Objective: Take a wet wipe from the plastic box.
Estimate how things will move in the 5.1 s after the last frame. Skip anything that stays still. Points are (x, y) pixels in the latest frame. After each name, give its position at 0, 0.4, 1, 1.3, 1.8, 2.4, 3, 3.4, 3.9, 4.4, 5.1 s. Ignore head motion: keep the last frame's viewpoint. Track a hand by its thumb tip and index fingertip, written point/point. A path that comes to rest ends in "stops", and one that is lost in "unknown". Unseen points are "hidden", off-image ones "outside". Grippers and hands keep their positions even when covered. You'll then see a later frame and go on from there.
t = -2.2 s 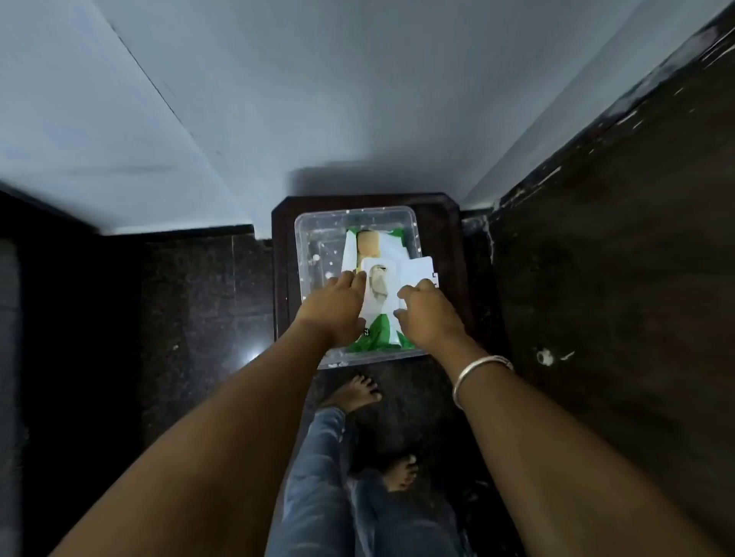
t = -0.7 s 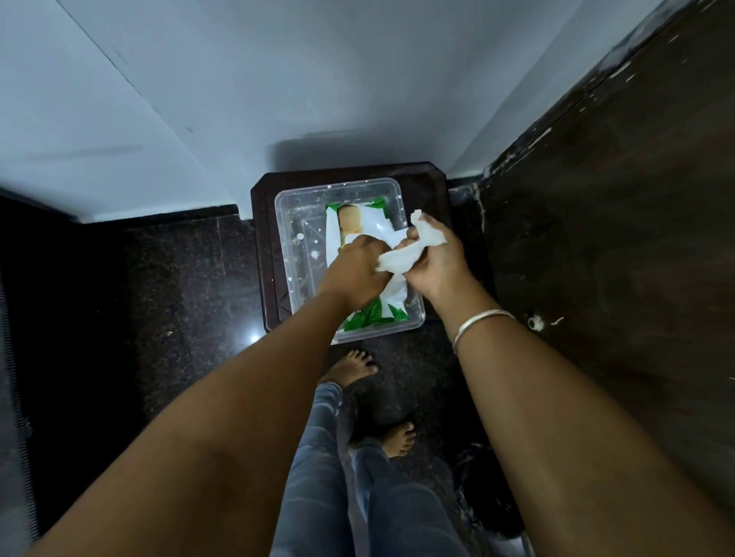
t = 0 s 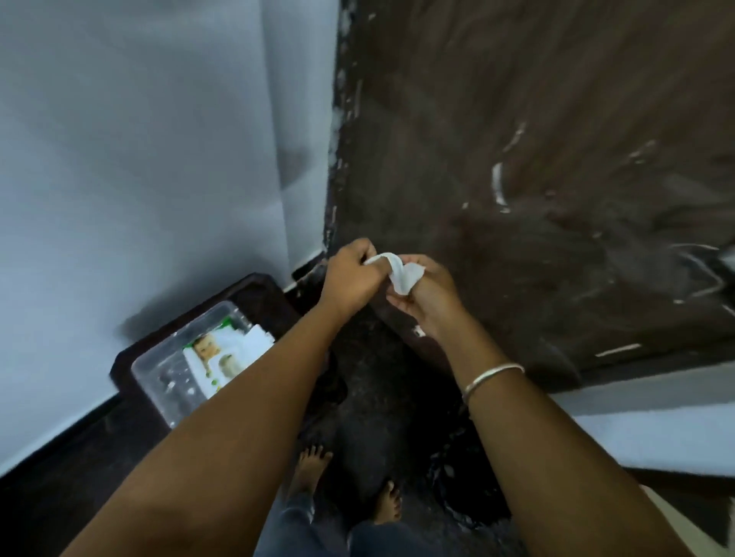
white wet wipe: (401, 273) (548, 288) (695, 311) outside outside outside outside outside outside outside outside
left hand: (388, 260)/(371, 270) (522, 266)/(523, 273) (661, 279)/(681, 253) (708, 272)/outside outside outside outside (730, 274)/outside outside outside outside
right hand: (391, 269)/(385, 262) (532, 273)/(538, 268) (641, 319)/(658, 316) (717, 326)/(708, 318) outside outside outside outside outside outside outside

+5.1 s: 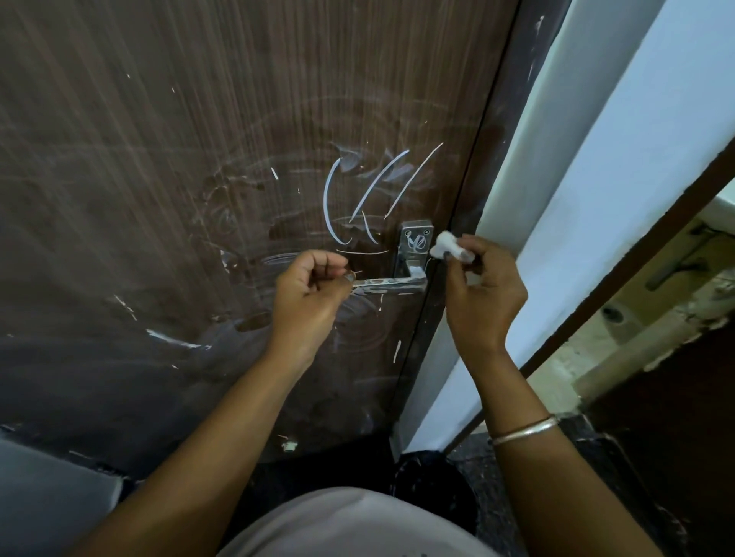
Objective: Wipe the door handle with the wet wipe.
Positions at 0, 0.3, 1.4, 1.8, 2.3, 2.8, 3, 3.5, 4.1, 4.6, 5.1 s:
white wet wipe: (449, 247) (430, 214) (414, 218) (442, 221) (415, 237) (426, 241) (412, 242) (426, 250) (431, 250) (407, 247) (412, 240)
left hand: (350, 278)/(349, 261) (351, 269)/(350, 252) (334, 277)/(335, 259) (334, 289)/(329, 273) (331, 293)/(331, 274) (336, 278)/(337, 267) (340, 280)/(340, 269) (322, 289)/(331, 276) (312, 303)/(316, 283) (310, 303)/(309, 281) (327, 309)/(317, 279)
right hand: (454, 253)/(462, 239) (437, 226)/(431, 211) (413, 242)/(411, 226) (444, 231)/(443, 214) (411, 258)/(414, 241) (424, 260)/(425, 246) (412, 271)/(411, 252) (431, 274)/(424, 258) (443, 263)/(427, 248) (418, 260)/(410, 245) (422, 252)/(415, 237)

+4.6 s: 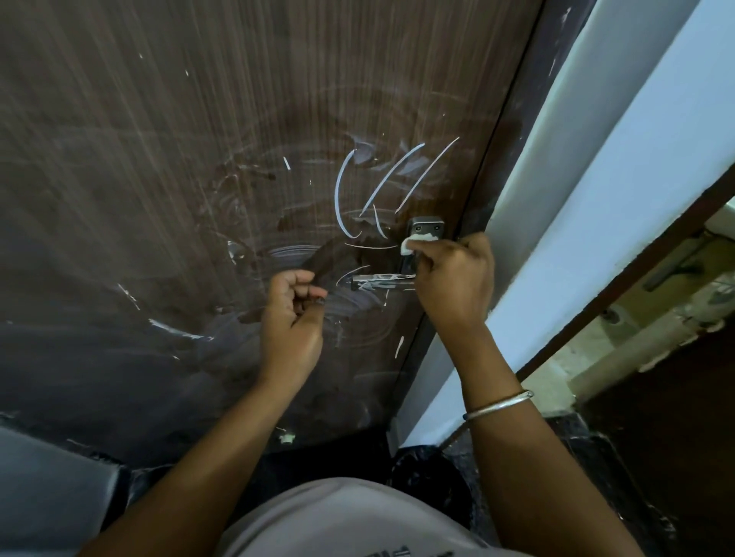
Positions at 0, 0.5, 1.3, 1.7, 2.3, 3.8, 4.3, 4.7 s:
white wet wipe: (416, 242) (421, 236) (428, 246) (443, 251) (423, 262) (412, 262) (381, 261) (387, 261)
left hand: (317, 297)/(317, 274) (334, 304)/(326, 272) (349, 307)/(337, 273) (343, 311)/(331, 280) (339, 324)/(328, 293) (332, 309)/(327, 283) (331, 312)/(325, 286) (342, 312)/(340, 282)
right hand: (427, 256)/(419, 241) (431, 248)/(425, 233) (435, 258)/(424, 243) (448, 263)/(446, 245) (428, 276)/(417, 263) (410, 301)/(403, 286) (377, 312)/(369, 294) (385, 306)/(379, 294)

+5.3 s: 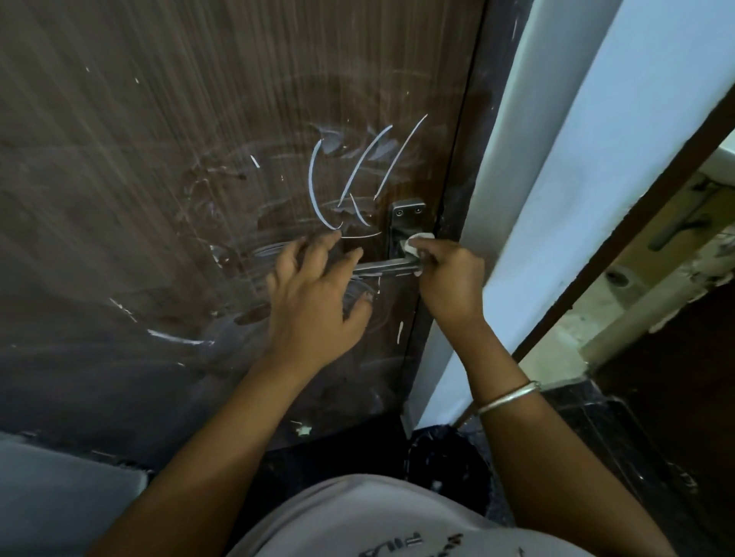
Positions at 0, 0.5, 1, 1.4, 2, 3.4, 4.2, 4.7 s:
white wet wipe: (418, 242) (419, 275) (417, 264) (416, 262) (424, 273) (351, 271) (334, 286) (330, 278)
left hand: (367, 293)/(355, 253) (378, 292)/(388, 253) (375, 292)/(385, 256) (375, 294)/(385, 257) (343, 288)/(353, 257) (320, 305)/(328, 256) (322, 303)/(333, 257) (319, 306)/(340, 261)
right hand: (422, 253)/(413, 239) (430, 269)/(428, 253) (426, 255)/(422, 240) (425, 260)/(419, 242) (423, 281)/(431, 269) (350, 286)/(349, 271) (334, 302)/(330, 288) (339, 287)/(338, 278)

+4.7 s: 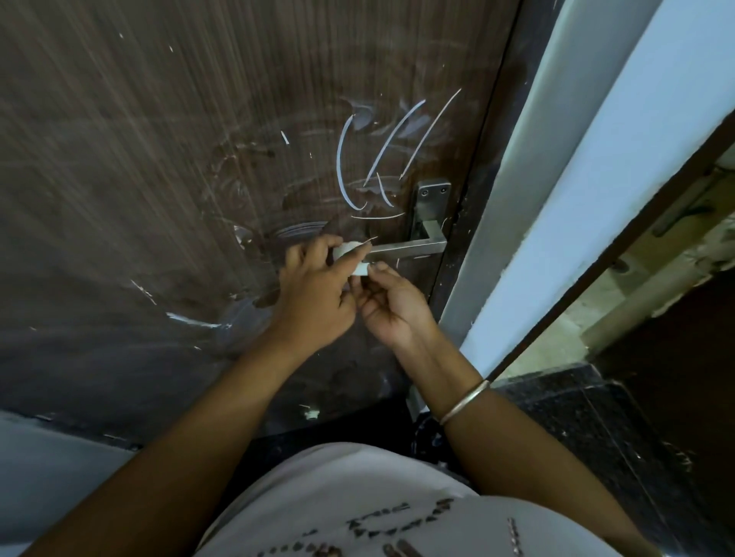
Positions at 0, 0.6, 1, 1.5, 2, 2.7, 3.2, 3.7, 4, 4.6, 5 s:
white wet wipe: (354, 260) (374, 274) (388, 269) (375, 271) (420, 265) (416, 265) (409, 244) (408, 245) (422, 266) (428, 261) (432, 258)
left hand: (346, 287)/(364, 242) (342, 298)/(365, 239) (343, 301)/(364, 239) (347, 303)/(365, 239) (346, 304)/(364, 238) (349, 306)/(365, 234) (346, 308)/(365, 234) (343, 310)/(365, 233) (342, 307)/(364, 232) (343, 313)/(364, 237) (340, 314)/(368, 237)
right hand: (362, 268)/(362, 259) (377, 273)/(374, 261) (395, 266)/(391, 257) (386, 270)/(382, 261) (427, 263)/(428, 255) (423, 263)/(422, 250) (422, 257)/(421, 242) (417, 257)/(418, 242) (427, 272)/(436, 263) (422, 256)/(428, 244) (427, 258)/(432, 249)

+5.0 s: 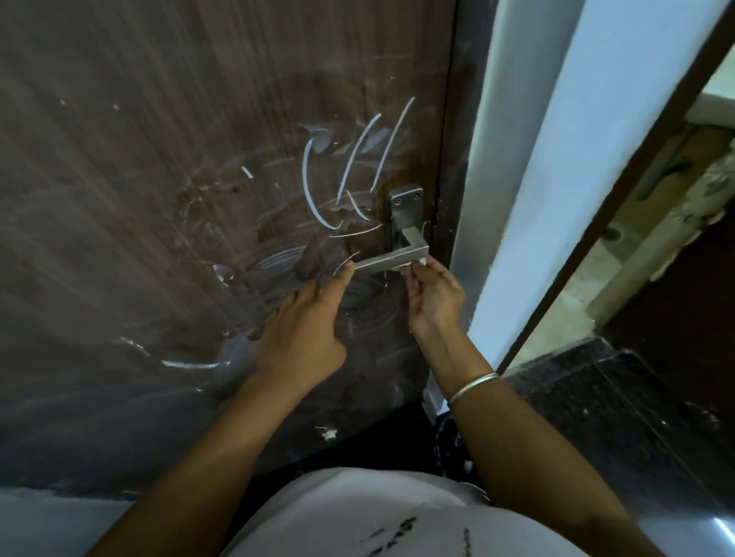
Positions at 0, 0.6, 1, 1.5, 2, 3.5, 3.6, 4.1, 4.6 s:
white wet wipe: (418, 263) (387, 267) (387, 269) (415, 270) (389, 185) (425, 228) (409, 268) (398, 270) (385, 252)
right hand: (413, 264)/(416, 254) (396, 263)/(407, 258) (391, 265)/(403, 261) (419, 272)/(427, 264) (386, 213)/(379, 200) (426, 234)/(424, 223) (424, 256)/(421, 245) (399, 271)/(395, 259) (384, 271)/(381, 261)

